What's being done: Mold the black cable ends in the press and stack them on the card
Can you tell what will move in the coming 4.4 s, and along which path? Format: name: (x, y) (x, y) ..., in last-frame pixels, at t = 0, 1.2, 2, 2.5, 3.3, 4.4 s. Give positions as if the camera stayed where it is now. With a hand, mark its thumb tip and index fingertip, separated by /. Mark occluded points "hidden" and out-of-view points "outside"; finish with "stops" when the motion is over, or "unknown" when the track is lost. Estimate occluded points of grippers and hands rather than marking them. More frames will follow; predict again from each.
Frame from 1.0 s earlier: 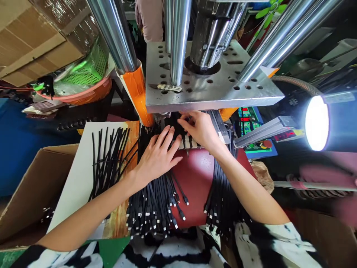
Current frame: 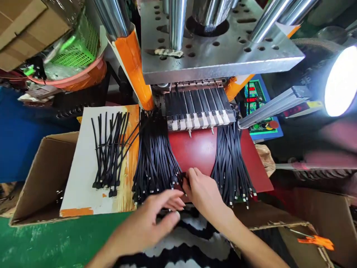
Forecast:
pair of black cables: (182, 179) (212, 190) (200, 184) (198, 178) (204, 132) (192, 108)
left hand: (173, 203)/(180, 193) (211, 210)/(217, 221) (206, 171)/(208, 173) (209, 162)/(208, 167) (177, 99)/(177, 100) (194, 116)/(189, 100)
right hand: (189, 178)/(187, 180) (217, 199)/(202, 196) (198, 183)/(192, 191) (197, 175)/(192, 183) (198, 135)/(212, 147) (200, 104)/(190, 99)

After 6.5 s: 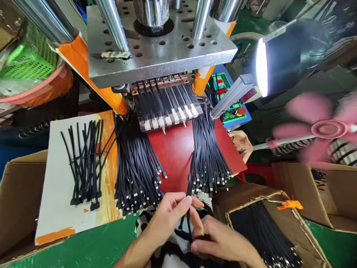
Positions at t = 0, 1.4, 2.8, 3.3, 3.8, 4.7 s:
pair of black cables: (186, 220) (171, 179) (170, 101) (172, 98) hidden hidden
left hand: (193, 197)/(203, 208) (181, 175)/(184, 173) (180, 126)/(180, 111) (174, 99)/(169, 89) (171, 172)/(177, 167) (186, 171)/(189, 175)
right hand: (189, 252)/(196, 249) (171, 185)/(172, 198) (168, 92)/(175, 96) (176, 88)/(169, 87) (175, 151)/(171, 146) (196, 177)/(200, 181)

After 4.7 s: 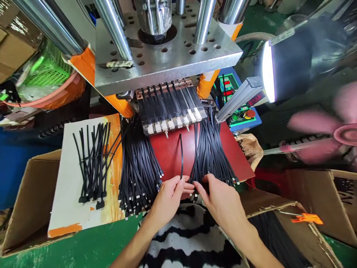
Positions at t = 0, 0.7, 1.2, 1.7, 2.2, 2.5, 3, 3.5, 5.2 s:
flat black cable: (182, 164) (180, 167) (178, 174) (192, 186) (187, 179) (186, 181) (185, 173) (187, 99) (192, 99)
flat black cable: hidden (178, 176) (188, 175) (197, 184) (193, 180) (196, 180) (190, 173) (193, 99) (196, 98)
left hand: (188, 176)/(191, 180) (186, 173)/(194, 175) (178, 185)/(191, 200) (196, 205)/(203, 224) (195, 164)/(198, 170) (197, 169)/(198, 175) (199, 149)/(192, 158) (175, 89)/(175, 89) (183, 116)/(188, 107)
right hand: (199, 182)/(203, 187) (193, 216)/(214, 228) (184, 157)/(191, 170) (189, 178)/(186, 188) (190, 179)/(186, 190) (190, 178)/(188, 187) (182, 176)/(185, 184) (191, 101)/(207, 107) (208, 105)/(196, 91)

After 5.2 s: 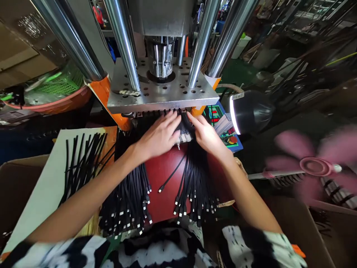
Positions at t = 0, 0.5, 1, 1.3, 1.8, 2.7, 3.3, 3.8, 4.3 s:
molded black cable: (107, 158) (107, 158) (107, 158) (107, 158) (107, 158) (107, 158) (100, 158) (70, 175) hidden
left hand: (176, 136)/(181, 129) (140, 225)/(142, 231) (138, 224)/(139, 233) (140, 223)/(141, 228) unknown
right hand: (197, 130)/(188, 117) (209, 204)/(212, 213) (207, 204)/(210, 206) (207, 205)/(209, 207) (239, 186)/(238, 186) (220, 171)/(219, 172) (221, 172)/(222, 171) stops

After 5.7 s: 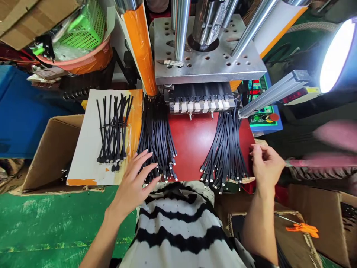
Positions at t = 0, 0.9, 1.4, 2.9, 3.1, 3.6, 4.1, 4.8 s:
molded set of black cables: hidden hidden hidden hidden hidden (197, 77) (190, 79) (217, 162)
left hand: (156, 175)/(159, 166) (134, 166)/(137, 159) (134, 164)/(137, 158) (132, 168)/(136, 160) (131, 167)/(137, 161) (132, 168)/(137, 160) (134, 173)/(139, 165) (236, 204)/(244, 190)
right hand: (255, 146)/(251, 147) (256, 147)/(250, 147) (256, 147)/(250, 147) (252, 146)/(248, 148) (252, 146)/(248, 147) (218, 105)/(213, 97) (206, 72)/(199, 76) (233, 141)/(227, 145)

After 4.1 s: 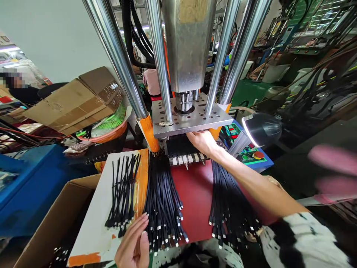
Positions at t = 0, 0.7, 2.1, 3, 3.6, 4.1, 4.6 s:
molded set of black cables: (183, 141) (217, 209) (117, 190) (125, 186) stops
flat black cable: hidden hidden hidden hidden (186, 239) (179, 242) (182, 221)
left hand: (145, 234)/(150, 222) (245, 258)/(257, 244) (112, 224)/(114, 214) (186, 232)/(191, 223) (181, 256)/(183, 267) (179, 221)/(186, 218) (166, 199)/(171, 191)
right hand: (191, 138)/(189, 139) (221, 188)/(219, 192) (123, 180)/(130, 180) (200, 251)/(207, 264) (183, 243)/(186, 235) (197, 261)/(208, 267) (206, 223)/(211, 234)

